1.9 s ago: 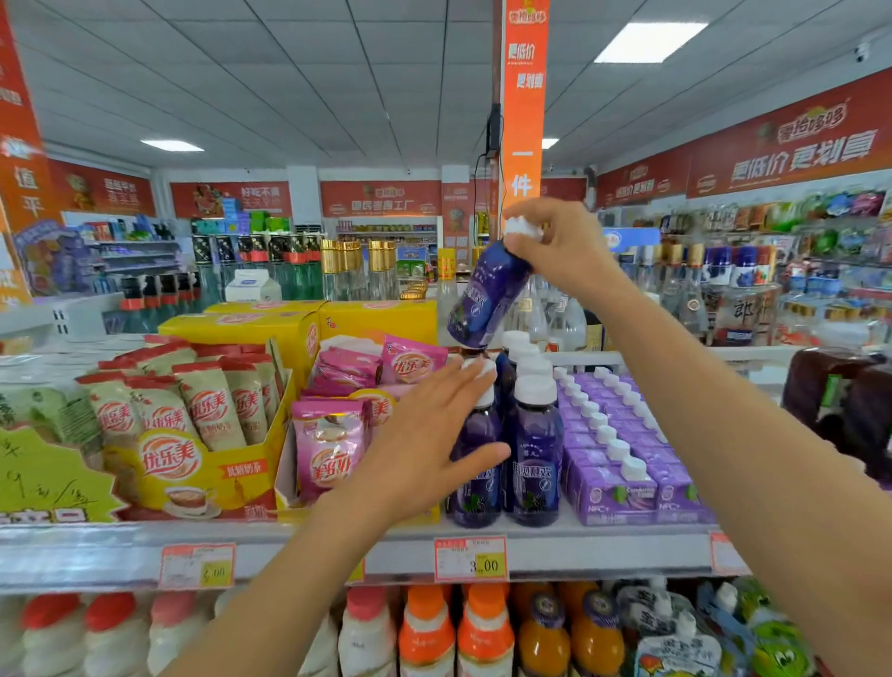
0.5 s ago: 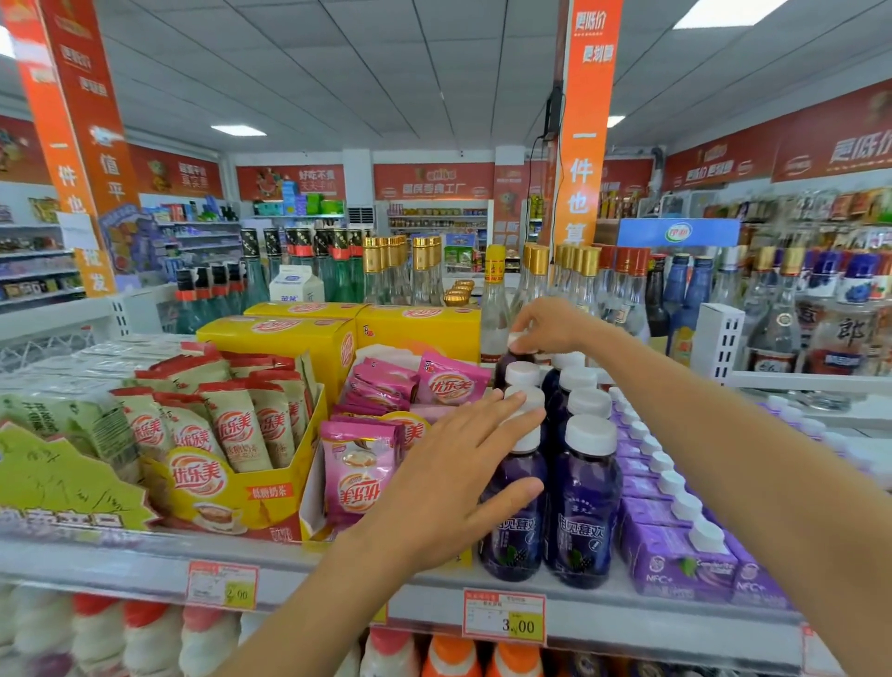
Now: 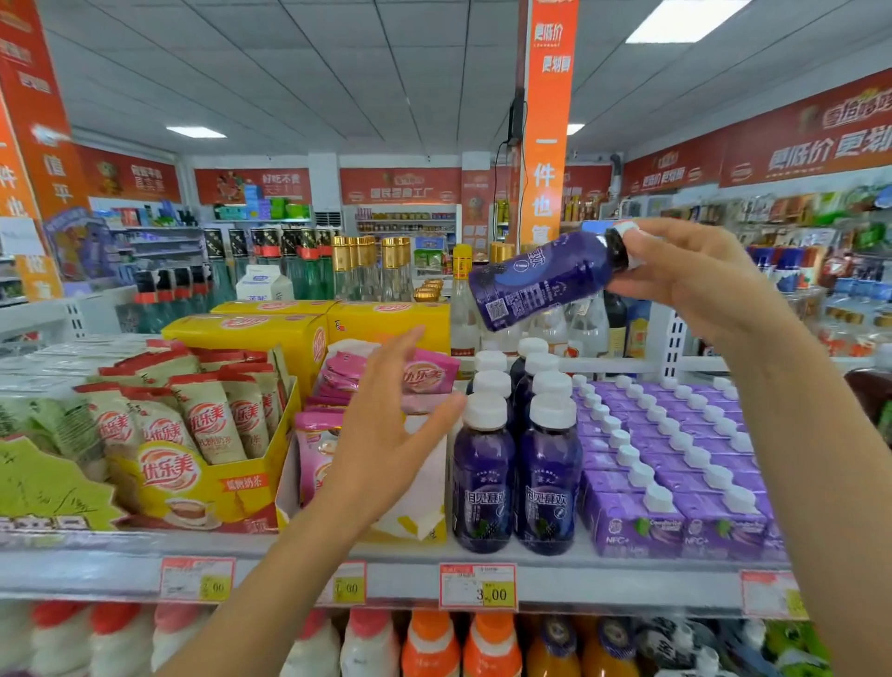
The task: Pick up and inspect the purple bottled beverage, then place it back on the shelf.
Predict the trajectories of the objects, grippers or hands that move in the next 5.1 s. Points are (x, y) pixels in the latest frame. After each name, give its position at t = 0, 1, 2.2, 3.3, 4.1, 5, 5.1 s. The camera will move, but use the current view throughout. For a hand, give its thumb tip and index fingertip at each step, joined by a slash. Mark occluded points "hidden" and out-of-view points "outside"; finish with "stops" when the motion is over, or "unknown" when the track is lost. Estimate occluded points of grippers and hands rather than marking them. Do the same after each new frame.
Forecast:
purple bottle with white cap: (549, 278) (506, 572) outside (492, 300) (472, 356) (488, 348) (488, 348)
purple bottle with white cap: (530, 356) (530, 356) (530, 356) (530, 356) (530, 356) (542, 344) (557, 317)
left hand: (466, 391)/(431, 325) (430, 470)/(406, 388) (470, 561)/(431, 441) (517, 466)/(514, 380) (508, 448)/(513, 385) (525, 441)/(525, 381) (526, 441)/(526, 380)
right hand: (622, 235)/(608, 234) (570, 490)/(558, 405) (560, 523)/(568, 416) (497, 267)/(503, 241) (462, 345)/(480, 344) (552, 303)/(560, 315) (578, 273)/(583, 288)

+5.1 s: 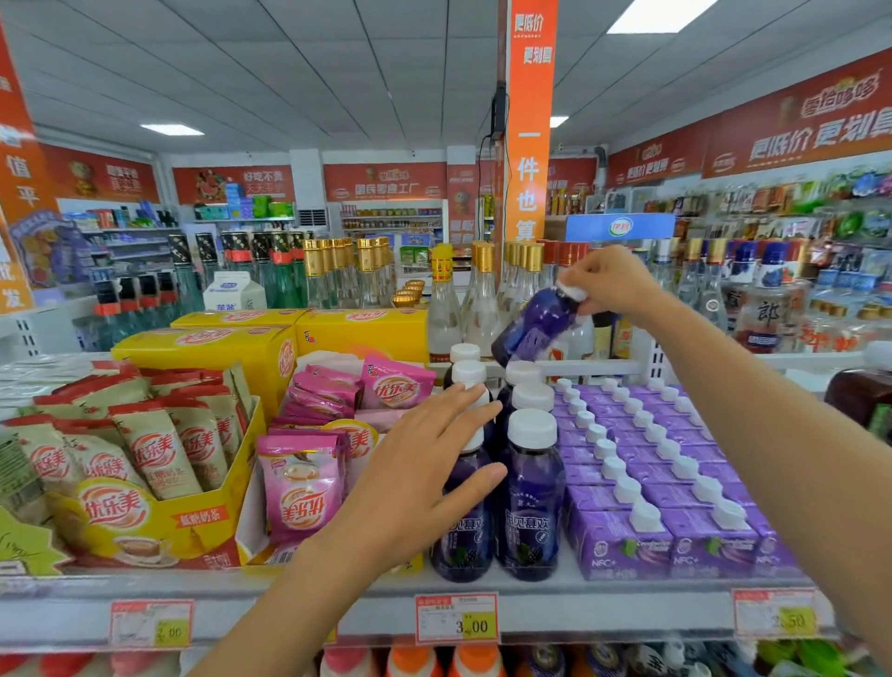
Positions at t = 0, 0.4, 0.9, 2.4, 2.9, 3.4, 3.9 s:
purple bottle with white cap: (537, 324) (578, 312) (558, 594) outside outside (482, 613) (621, 313)
left hand: (502, 466)/(503, 396) (485, 398)/(461, 330) (443, 476)/(445, 419) outside/(429, 512) outside/(475, 511) outside/(444, 492) (515, 500)/(499, 388)
right hand: (559, 275)/(565, 290) (649, 267)/(633, 285) (669, 435)/(611, 391) (585, 661)/(561, 517) (529, 636)/(531, 522) (589, 532)/(540, 525) (729, 270)/(708, 272)

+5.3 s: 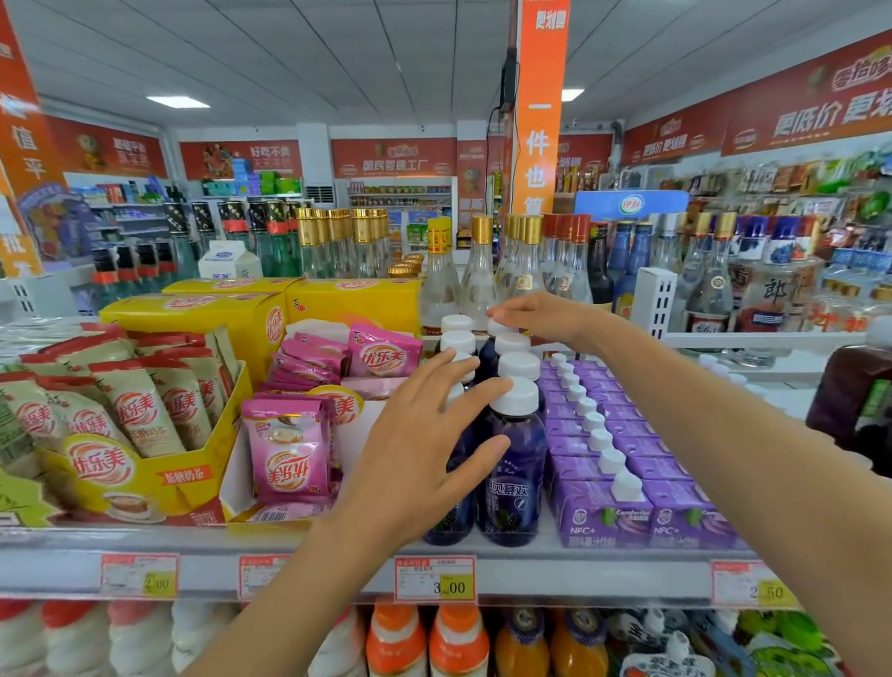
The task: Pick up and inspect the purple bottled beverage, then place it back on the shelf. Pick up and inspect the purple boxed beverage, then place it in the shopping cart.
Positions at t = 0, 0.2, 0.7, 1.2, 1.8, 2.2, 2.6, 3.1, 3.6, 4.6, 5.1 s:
small purple juice carton: (608, 516) (608, 516) (608, 516) (613, 494) (571, 597) (538, 673) outside outside outside (632, 636) (611, 489)
left hand: (505, 429)/(504, 377) (510, 434)/(502, 378) (566, 509)/(549, 429) (570, 524)/(551, 443) (570, 615)/(533, 504) outside/(503, 581) (521, 672)/(505, 572) outside/(561, 604) (565, 605)/(565, 578) (631, 649)/(612, 551) (564, 509)/(552, 421)
right hand: (492, 314)/(490, 313) (506, 310)/(498, 304) (617, 488)/(612, 471) (628, 456)/(624, 453) (622, 577)/(586, 535) (602, 660)/(554, 601) outside/(551, 608) (612, 670)/(597, 582) outside/(648, 597) (673, 556)/(659, 536) (617, 439)/(620, 442)

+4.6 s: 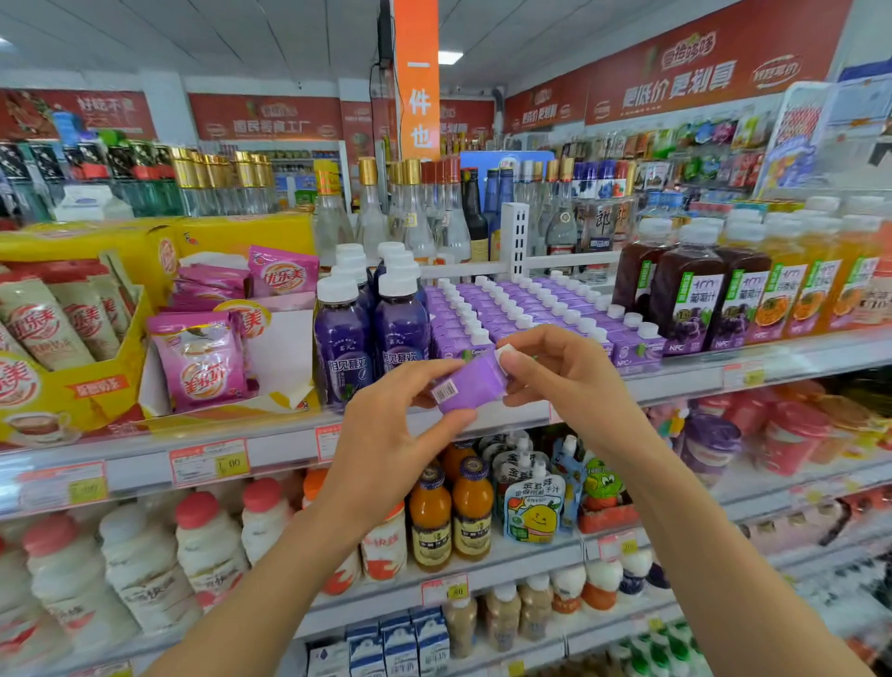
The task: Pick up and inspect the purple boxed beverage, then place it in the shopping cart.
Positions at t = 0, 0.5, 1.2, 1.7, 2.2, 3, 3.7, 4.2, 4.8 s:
small purple juice carton: (470, 382) (469, 335) (472, 367) stops
small purple juice carton: hidden hidden (462, 342) (464, 344) (464, 336) (447, 358) (440, 369) (459, 370) (466, 364)
left hand: (476, 405)/(464, 356) (439, 354)/(426, 295) (433, 364)/(421, 304) (435, 367)/(423, 307) (479, 374)/(455, 298) (436, 358)/(419, 321) (434, 400)/(438, 334) (451, 402)/(445, 346) (438, 349)/(443, 337)
right hand: (503, 356)/(497, 350) (477, 311)/(480, 313) (475, 330)/(476, 325) (469, 321)/(470, 322) (486, 316)/(484, 333) (473, 393)/(455, 315) (466, 381)/(461, 340) (496, 340)/(489, 356) (497, 334)/(480, 309)

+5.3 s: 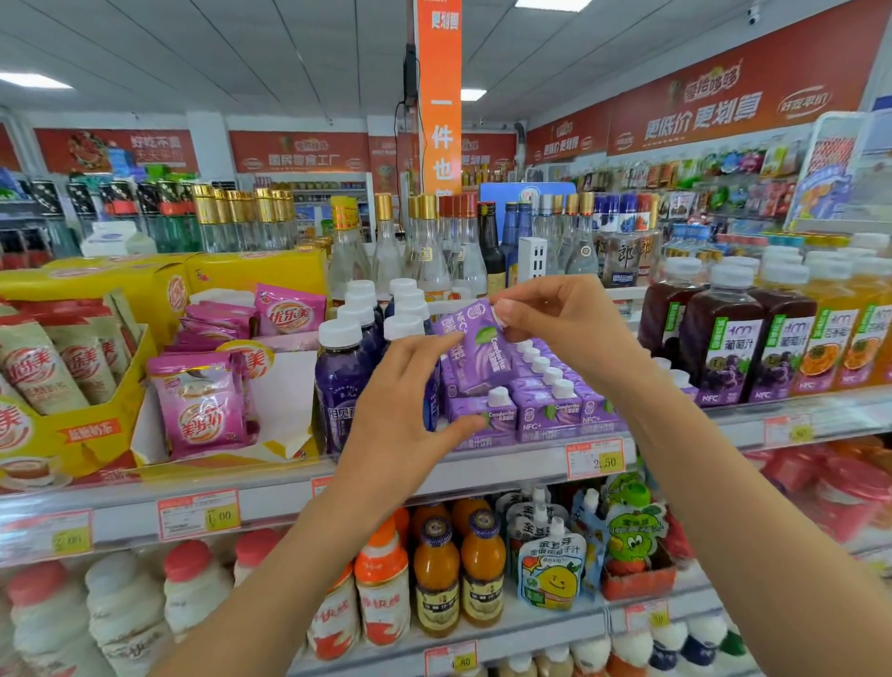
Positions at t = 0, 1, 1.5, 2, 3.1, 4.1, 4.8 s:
small purple juice carton: (475, 346) (474, 370) (473, 391) stops
small purple juice carton: hidden hidden (468, 377) (484, 333) (451, 444) (441, 443) (424, 458)
left hand: (483, 416)/(461, 334) (453, 390)/(429, 324) (451, 394)/(429, 326) (453, 393)/(430, 329) (454, 467)/(427, 387) (421, 425)/(444, 467) (453, 488)/(415, 422)
right hand: (502, 305)/(495, 302) (476, 349)/(494, 351) (470, 358)/(483, 359) (502, 303)/(501, 311) (465, 455)/(449, 408) (481, 443)/(460, 416) (473, 458)/(462, 418)

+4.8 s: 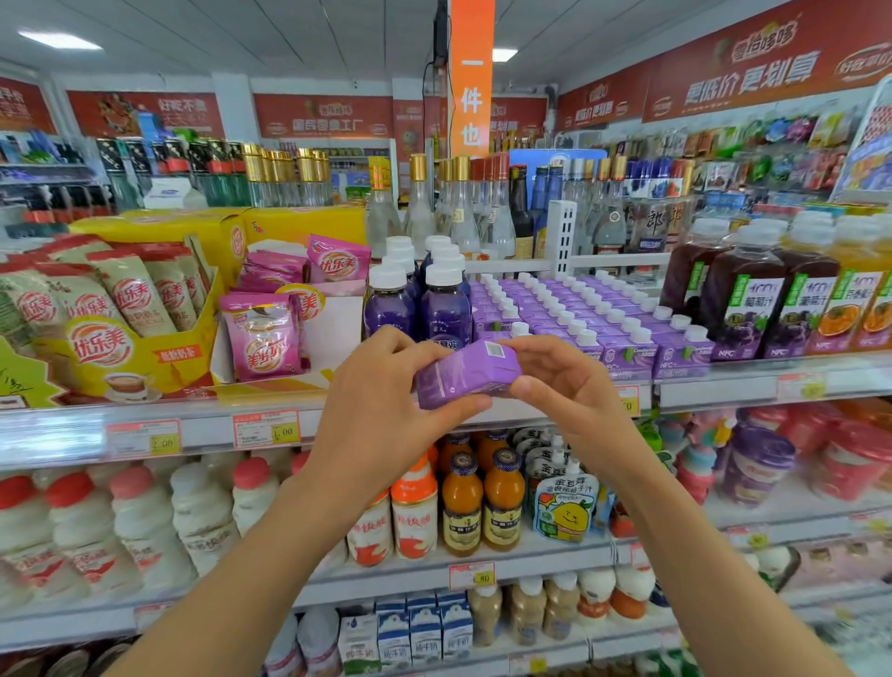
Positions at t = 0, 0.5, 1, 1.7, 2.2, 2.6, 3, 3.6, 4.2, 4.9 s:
small purple juice carton: (467, 374) (482, 351) (519, 282) (498, 318) (498, 318) hidden hidden hidden hidden hidden
small purple juice carton: hidden hidden hidden (494, 302) (511, 271) (528, 316) (503, 349) (480, 366) (482, 353) (472, 364)
left hand: (492, 397)/(457, 349) (490, 362)/(477, 337) (490, 331)/(468, 263) (483, 327)/(465, 269) (484, 325)/(467, 270) (514, 334)/(494, 295) (504, 359)/(470, 326) (433, 341)/(476, 354) (470, 374)/(453, 320) (471, 396)/(443, 329)
right hand: (508, 378)/(499, 346) (525, 351)/(514, 331) (534, 259)/(529, 256) (498, 300)/(505, 300) (522, 252)/(523, 263) (531, 291)/(530, 311) (498, 350)/(502, 334) (493, 372)/(479, 337) (501, 355)/(485, 309) (497, 365)/(488, 320)

